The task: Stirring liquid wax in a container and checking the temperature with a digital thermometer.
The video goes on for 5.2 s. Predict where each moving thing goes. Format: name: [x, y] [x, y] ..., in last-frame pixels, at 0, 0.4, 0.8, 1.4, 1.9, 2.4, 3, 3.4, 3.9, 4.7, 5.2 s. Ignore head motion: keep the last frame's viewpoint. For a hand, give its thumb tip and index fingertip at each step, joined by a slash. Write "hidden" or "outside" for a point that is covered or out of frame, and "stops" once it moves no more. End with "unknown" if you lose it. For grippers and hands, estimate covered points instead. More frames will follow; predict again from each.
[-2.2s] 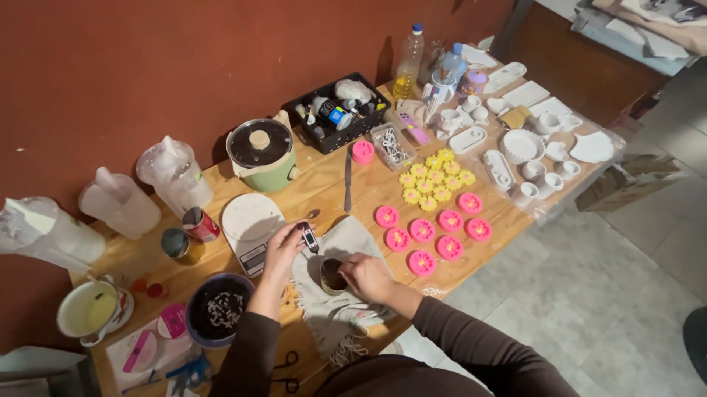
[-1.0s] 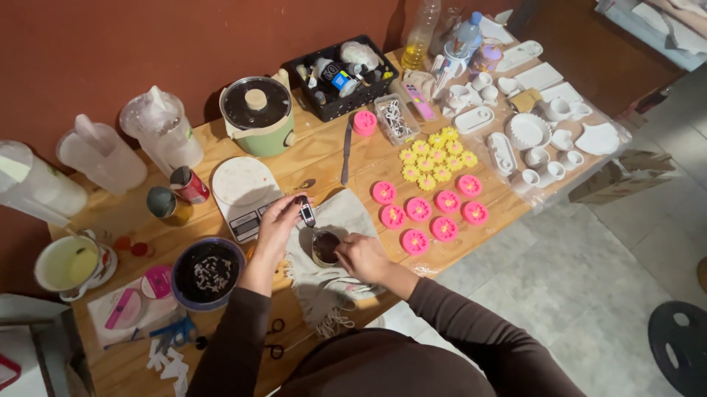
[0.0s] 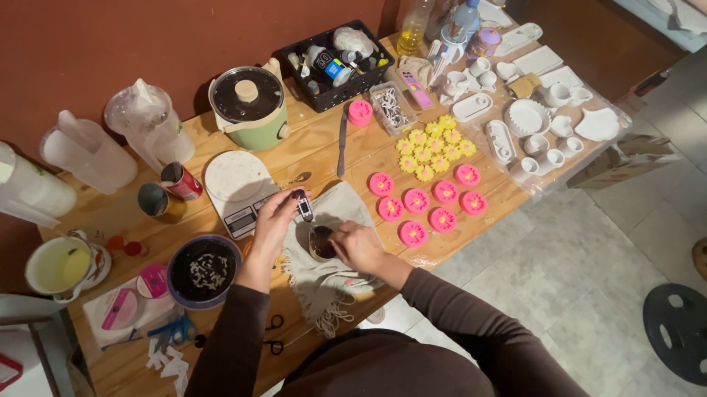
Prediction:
right hand: [332, 244]/[334, 241] [331, 244]/[333, 242] [332, 247]/[335, 247] [322, 242]/[324, 240] [326, 244]/[329, 243] [325, 249]/[328, 247] [325, 247]/[326, 245] [324, 244]/[326, 243] [324, 250]/[323, 245] [325, 255]/[328, 253] [325, 257]/[328, 255]

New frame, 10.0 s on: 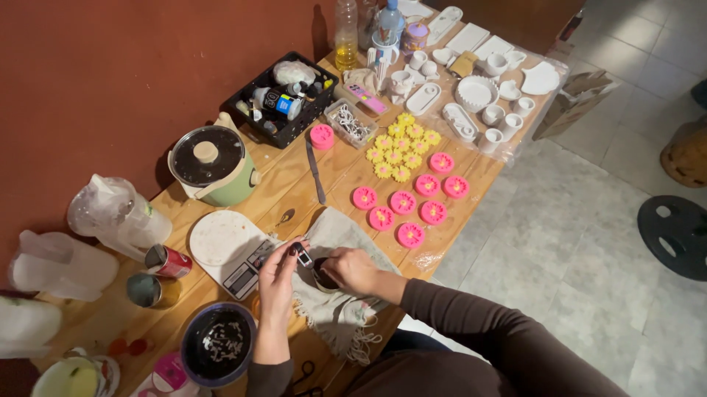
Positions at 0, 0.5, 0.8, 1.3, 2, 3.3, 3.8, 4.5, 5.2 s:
thin stirring stick: [321, 267] [322, 265] [330, 265] [329, 266] [330, 285] [328, 272] stops
right hand: [327, 275]/[326, 270] [327, 271]/[332, 270] [339, 274]/[340, 270] [340, 275]/[340, 270] [343, 290]/[338, 286] [336, 278]/[333, 272] stops

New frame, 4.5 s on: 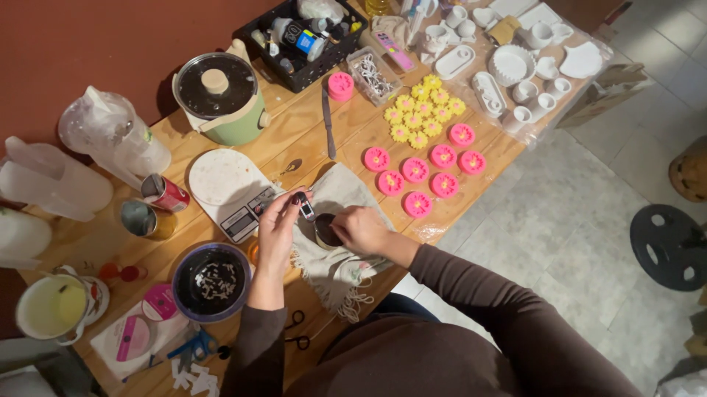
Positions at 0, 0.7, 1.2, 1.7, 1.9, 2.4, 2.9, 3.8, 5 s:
black digital probe thermometer: [306, 208] [312, 209] [313, 212] stops
left hand: [297, 200]/[302, 189] [304, 203]/[307, 192] [306, 203]/[308, 193] [308, 203]/[312, 194] stops

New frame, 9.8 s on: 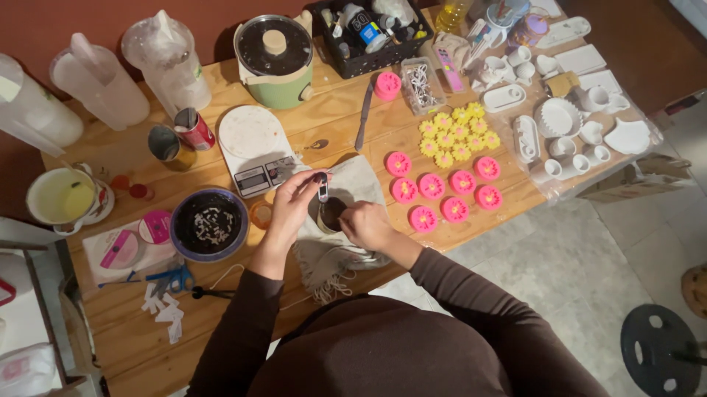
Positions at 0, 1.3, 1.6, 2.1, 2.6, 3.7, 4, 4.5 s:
right hand: [342, 220]/[346, 220] [336, 214]/[337, 212] [338, 217]/[343, 218] [336, 213]/[338, 213] [334, 215]/[336, 215] [334, 211]/[336, 209] [339, 224]/[344, 224] [339, 222]/[343, 223]

